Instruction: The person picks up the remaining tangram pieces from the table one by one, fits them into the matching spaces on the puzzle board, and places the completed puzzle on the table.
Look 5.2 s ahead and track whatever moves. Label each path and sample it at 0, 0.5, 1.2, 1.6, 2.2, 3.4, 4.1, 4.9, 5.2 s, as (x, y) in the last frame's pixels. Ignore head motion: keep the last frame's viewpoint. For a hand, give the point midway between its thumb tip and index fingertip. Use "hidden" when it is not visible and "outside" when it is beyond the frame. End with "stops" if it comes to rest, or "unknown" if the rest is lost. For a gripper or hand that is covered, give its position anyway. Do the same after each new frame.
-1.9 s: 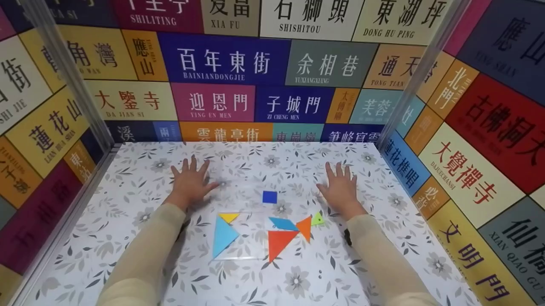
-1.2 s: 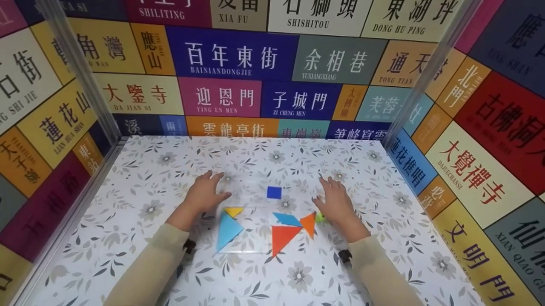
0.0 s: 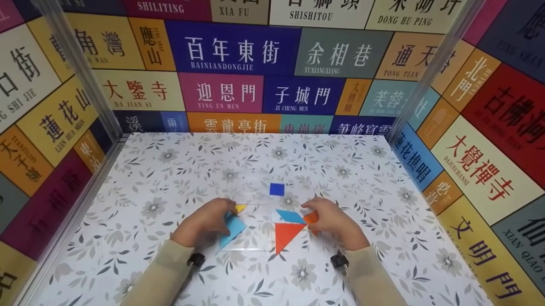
large red triangle: (284, 234) (284, 234) (283, 233) (281, 232) (281, 232) (283, 230) (290, 230) (284, 206) (277, 202)
right hand: (309, 212) (294, 221) (285, 228) (285, 228) (285, 229) (289, 227) (296, 219) (293, 195) (287, 193)

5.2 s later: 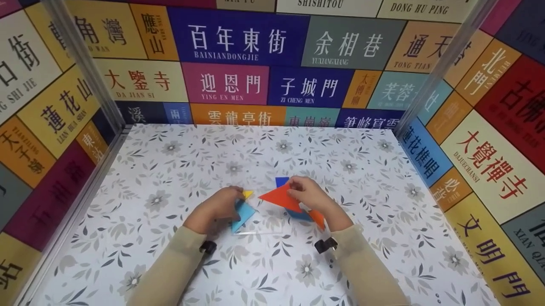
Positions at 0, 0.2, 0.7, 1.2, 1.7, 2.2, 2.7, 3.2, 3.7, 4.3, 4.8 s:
large red triangle: (282, 197) (280, 200) (276, 205) (273, 207) (270, 206) (268, 208) (267, 210) (265, 212) (264, 214) stops
right hand: (292, 188) (288, 189) (283, 193) (280, 194) (278, 194) (277, 197) (276, 198) (273, 201) (272, 203) stops

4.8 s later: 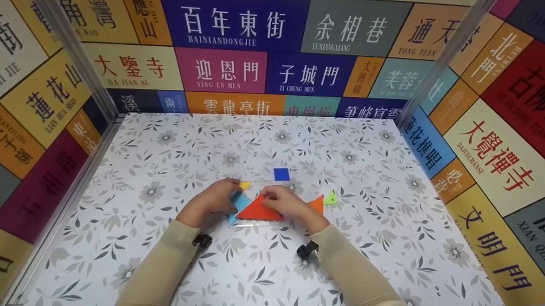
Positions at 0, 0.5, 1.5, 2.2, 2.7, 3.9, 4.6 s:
large red triangle: (260, 210) (257, 212) (255, 215) (253, 216) stops
right hand: (267, 197) (265, 199) (262, 201) (260, 202) (259, 203) (260, 207) (260, 208)

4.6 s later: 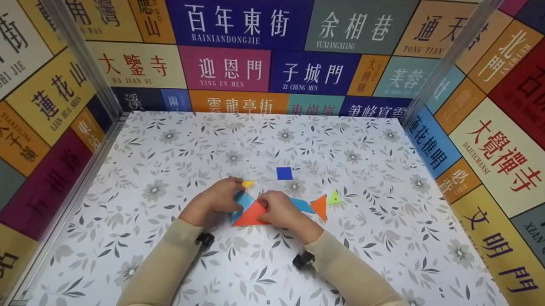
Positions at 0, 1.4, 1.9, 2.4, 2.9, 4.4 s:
right hand: (263, 207) (263, 208) (266, 205) (268, 202) (272, 198) (293, 193)

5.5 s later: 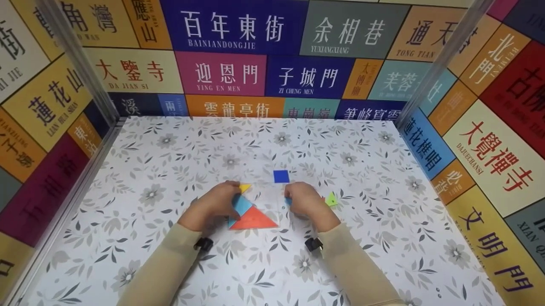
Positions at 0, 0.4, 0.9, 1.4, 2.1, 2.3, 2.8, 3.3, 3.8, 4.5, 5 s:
light blue parallelogram: (288, 202) (287, 202) hidden hidden hidden hidden hidden (288, 193) stops
right hand: (297, 199) (296, 199) (295, 196) (293, 195) (295, 192) (295, 191) (295, 189) (295, 187) (293, 185) (293, 182) (292, 180)

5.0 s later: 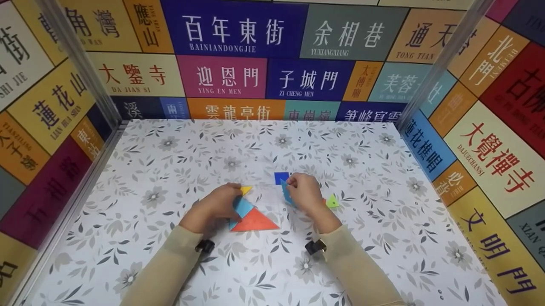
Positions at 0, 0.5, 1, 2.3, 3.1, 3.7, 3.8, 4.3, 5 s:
light blue parallelogram: (288, 194) (289, 194) (287, 195) (281, 196) (280, 199) (278, 200) stops
right hand: (293, 181) (292, 180) (291, 181) (286, 184) (284, 185) (283, 187) stops

